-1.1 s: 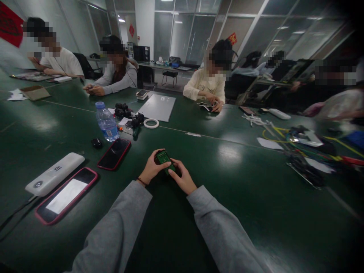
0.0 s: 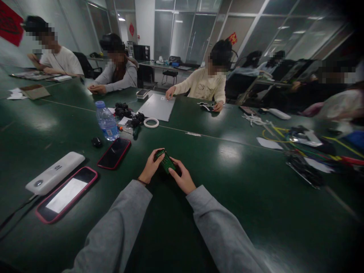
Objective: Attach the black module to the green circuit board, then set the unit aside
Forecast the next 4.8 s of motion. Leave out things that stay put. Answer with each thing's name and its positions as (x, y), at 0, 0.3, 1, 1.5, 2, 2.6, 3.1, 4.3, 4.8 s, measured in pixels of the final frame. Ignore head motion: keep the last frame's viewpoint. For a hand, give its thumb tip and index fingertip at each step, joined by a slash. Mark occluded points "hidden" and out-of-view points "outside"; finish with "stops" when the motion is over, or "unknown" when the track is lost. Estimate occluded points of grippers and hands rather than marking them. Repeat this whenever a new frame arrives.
green circuit board: (166, 162) (167, 164) hidden hidden hidden hidden (161, 160) (161, 163) (153, 161)
black plastic module case: (168, 161) (169, 163) (168, 159) (163, 162) (162, 163) (163, 164) (174, 158) (176, 161) (210, 163)
left hand: (164, 155)/(164, 149) (164, 155)/(164, 149) (161, 152)/(165, 148) (156, 151)/(171, 155) (153, 151)/(169, 155) (156, 151)/(165, 151) (154, 150)/(163, 150) (154, 151)/(163, 150) (149, 152)/(157, 148)
right hand: (170, 168)/(171, 158) (163, 174)/(171, 157) (170, 164)/(173, 155) (164, 170)/(166, 158) (164, 170)/(165, 157) (163, 170)/(166, 157) (175, 163)/(181, 155) (175, 161)/(180, 153) (215, 170)/(219, 161)

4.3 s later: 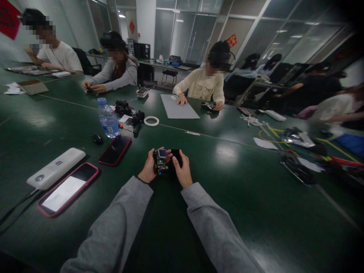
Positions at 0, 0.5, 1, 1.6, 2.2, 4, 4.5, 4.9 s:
green circuit board: (162, 160) (154, 158) (156, 158) (161, 160) (164, 155) hidden hidden (227, 156)
black plastic module case: (176, 158) (209, 160) (242, 173) (321, 203) (321, 203) (321, 203) (248, 170) (223, 158)
right hand: (176, 158)/(180, 151) (213, 167)/(217, 159) unknown

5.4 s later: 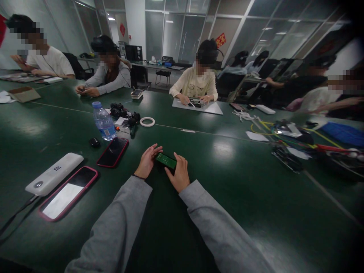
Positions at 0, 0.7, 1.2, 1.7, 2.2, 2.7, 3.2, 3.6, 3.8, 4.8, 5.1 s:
green circuit board: (166, 161) (171, 158) (169, 160) (170, 161) (171, 160) (170, 160) (168, 160) (167, 162) (166, 162) (171, 155) (171, 155)
black plastic module case: (166, 162) (172, 159) (170, 160) (172, 162) (171, 160) (171, 161) (170, 160) (167, 158) (167, 158) (171, 153) (171, 154)
left hand: (154, 148)/(157, 144) (156, 149)/(157, 145) (156, 150)/(157, 146) (162, 153)/(161, 146) (165, 154)/(163, 147) (165, 153)/(163, 147) (164, 154)/(162, 148) (164, 154)/(161, 149) (164, 154)/(161, 149) (169, 159)/(166, 145) (170, 159)/(166, 145)
right hand: (168, 167)/(174, 153) (177, 165)/(183, 152) (171, 167)/(178, 156) (170, 167)/(178, 160) (169, 167)/(177, 159) (168, 168)/(175, 159) (169, 166)/(172, 156) (171, 165)/(172, 156) (170, 166)/(171, 156) (175, 161)/(177, 153) (175, 161)/(177, 153)

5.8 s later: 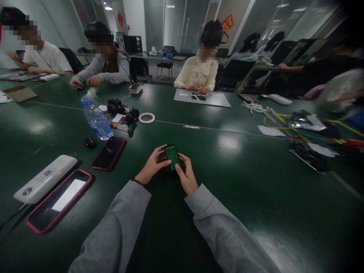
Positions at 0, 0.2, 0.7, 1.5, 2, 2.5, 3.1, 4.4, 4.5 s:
green circuit board: (172, 157) (173, 156) (172, 157) (171, 159) (172, 159) (171, 158) hidden (157, 158) (157, 158)
black plastic module case: (173, 155) (174, 155) (172, 155) (172, 158) (172, 158) (171, 158) (158, 157) (161, 150) (162, 151)
left hand: (171, 162)/(168, 145) (171, 161)/(168, 144) (170, 160)/(167, 144) (169, 165)/(166, 146) (170, 165)/(166, 146) (169, 164)/(165, 146) (149, 146)/(166, 149) (152, 146)/(161, 145) (153, 146)/(161, 146)
right hand: (177, 164)/(179, 154) (178, 163)/(180, 153) (176, 163)/(179, 152) (174, 167)/(177, 156) (172, 168)/(177, 155) (168, 169)/(176, 154) (157, 172)/(162, 155) (167, 165)/(167, 156) (168, 165)/(168, 155)

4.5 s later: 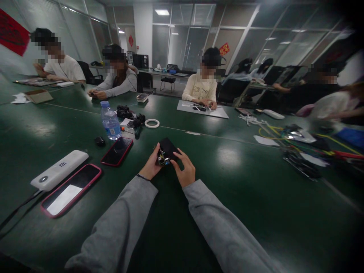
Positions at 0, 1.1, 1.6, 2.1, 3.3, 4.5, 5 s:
green circuit board: (163, 157) (158, 154) (159, 154) (160, 154) (174, 146) hidden hidden
black plastic module case: (169, 149) (194, 152) (217, 157) (291, 174) (291, 174) (291, 174) (255, 161)
left hand: (160, 146)/(166, 146) (152, 144)/(160, 144) (154, 144)/(164, 143) (155, 143)/(164, 142) (157, 142)/(167, 138) (155, 143)/(164, 141) (155, 143)/(164, 141)
right hand: (174, 161)/(174, 153) (196, 156)/(204, 150) unknown

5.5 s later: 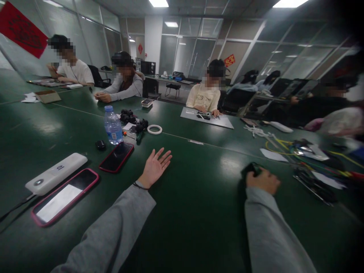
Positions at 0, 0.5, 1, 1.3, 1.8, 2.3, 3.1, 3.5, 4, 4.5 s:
green circuit board: (255, 168) (172, 159) (175, 159) (167, 162) (166, 162) (166, 162) (167, 160) (167, 160) hidden hidden
black plastic module case: (250, 171) (171, 159) (175, 160) (166, 160) (164, 159) (164, 159) (165, 157) (165, 158) (164, 162) (161, 163)
left hand: (155, 150)/(164, 148) (153, 150)/(159, 148) (162, 153)/(163, 148) (165, 154)/(165, 150) (161, 152)/(161, 148) (161, 152)/(162, 148) (162, 154)/(161, 148) (162, 154)/(162, 148) (159, 150)/(169, 153) (152, 149)/(166, 149)
right hand: (242, 167)/(249, 164) (172, 167)/(174, 155) (174, 166)/(181, 158) (167, 168)/(172, 159) (169, 166)/(171, 159) (169, 167)/(170, 159) (171, 165)/(171, 158) (170, 166)/(171, 159) (166, 172)/(167, 158) (159, 172)/(165, 157)

